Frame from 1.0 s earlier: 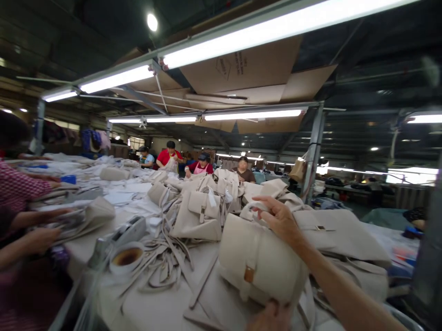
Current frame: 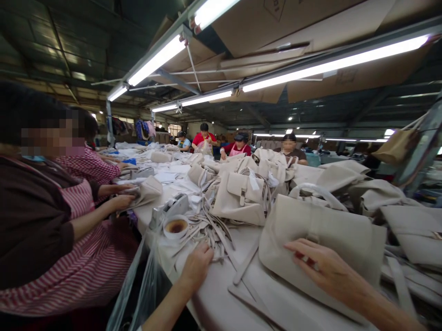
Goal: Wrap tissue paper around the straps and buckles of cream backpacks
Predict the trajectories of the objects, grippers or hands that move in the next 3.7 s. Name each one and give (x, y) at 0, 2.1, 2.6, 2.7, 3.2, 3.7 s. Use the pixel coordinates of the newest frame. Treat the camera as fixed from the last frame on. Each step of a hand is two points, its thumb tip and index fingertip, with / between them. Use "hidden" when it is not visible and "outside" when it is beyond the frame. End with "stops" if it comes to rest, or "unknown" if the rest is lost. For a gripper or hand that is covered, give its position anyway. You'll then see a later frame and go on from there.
cream backpack with buckle strap: (319, 253) (309, 235) (317, 236) (318, 237) (323, 242) (321, 255)
left hand: (208, 257)/(213, 263) (313, 170)/(311, 172) unknown

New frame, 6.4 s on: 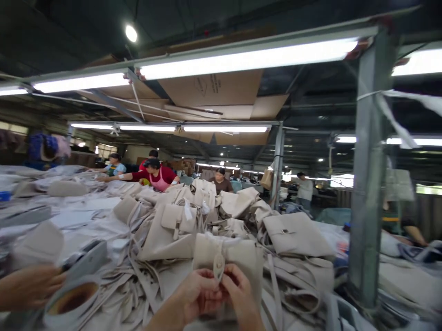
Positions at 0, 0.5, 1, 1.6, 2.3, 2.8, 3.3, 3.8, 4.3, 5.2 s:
white tissue paper sheet: hidden hidden hidden outside outside outside outside (221, 307) (217, 305) (212, 297)
left hand: (223, 282)/(216, 278) (219, 278)/(213, 278) (215, 261)/(216, 266) (224, 262)/(223, 262) (222, 266)/(222, 265) (222, 269)/(222, 267) (222, 276)/(220, 286) (216, 281)/(208, 294) (218, 283)/(209, 299) (207, 288)/(197, 270)
right hand: (219, 274)/(219, 275) (219, 284)/(218, 281) (211, 298)/(212, 303) outside outside outside outside outside (228, 288)/(220, 285) (210, 265)/(216, 255)

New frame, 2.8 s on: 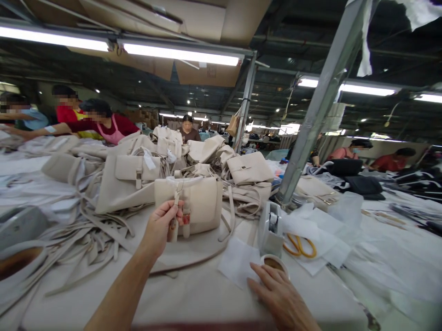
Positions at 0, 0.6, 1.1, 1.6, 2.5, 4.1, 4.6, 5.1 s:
white tissue paper sheet: (239, 262) (238, 261) (186, 232) (182, 232) (177, 228) (196, 227) (186, 226) (180, 231)
left hand: (183, 206)/(184, 205) (182, 212)/(182, 220) (176, 218)/(170, 229) (178, 219)/(171, 232) (168, 225)/(158, 213) (187, 210)/(185, 217) (185, 201)/(187, 210) (180, 211)/(178, 219)
right hand: (263, 285)/(251, 284) (244, 274)/(244, 273) (194, 263)/(190, 264) (190, 219)/(184, 219) (169, 206)/(177, 197) (198, 226)/(191, 217) unknown

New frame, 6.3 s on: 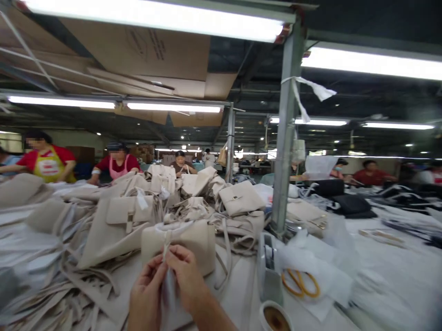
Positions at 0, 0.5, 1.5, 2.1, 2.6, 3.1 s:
white tissue paper sheet: (168, 285) (170, 287) (168, 272) (167, 276) (165, 288) (163, 299)
left hand: (173, 264)/(168, 261) (175, 262)/(172, 262) (169, 260)/(174, 264) (166, 275)/(163, 259) (163, 265)/(163, 277) (171, 270)/(163, 274)
right hand: (165, 254)/(162, 258) (268, 247)/(275, 262) (174, 287)/(181, 300) (166, 259)/(172, 273) (163, 268)/(164, 273) (161, 263)/(157, 248)

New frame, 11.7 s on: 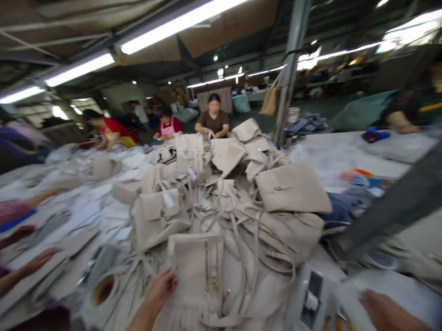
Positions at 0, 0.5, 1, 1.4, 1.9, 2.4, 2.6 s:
cream backpack with buckle strap: (197, 280) (187, 272) (184, 270) (181, 270) (181, 265) stops
left hand: (178, 271)/(175, 271) (163, 273)/(163, 277) (163, 286)/(162, 280) (161, 290)/(158, 286) (169, 257)/(171, 259) (171, 255)/(171, 260) (166, 252)/(170, 258)

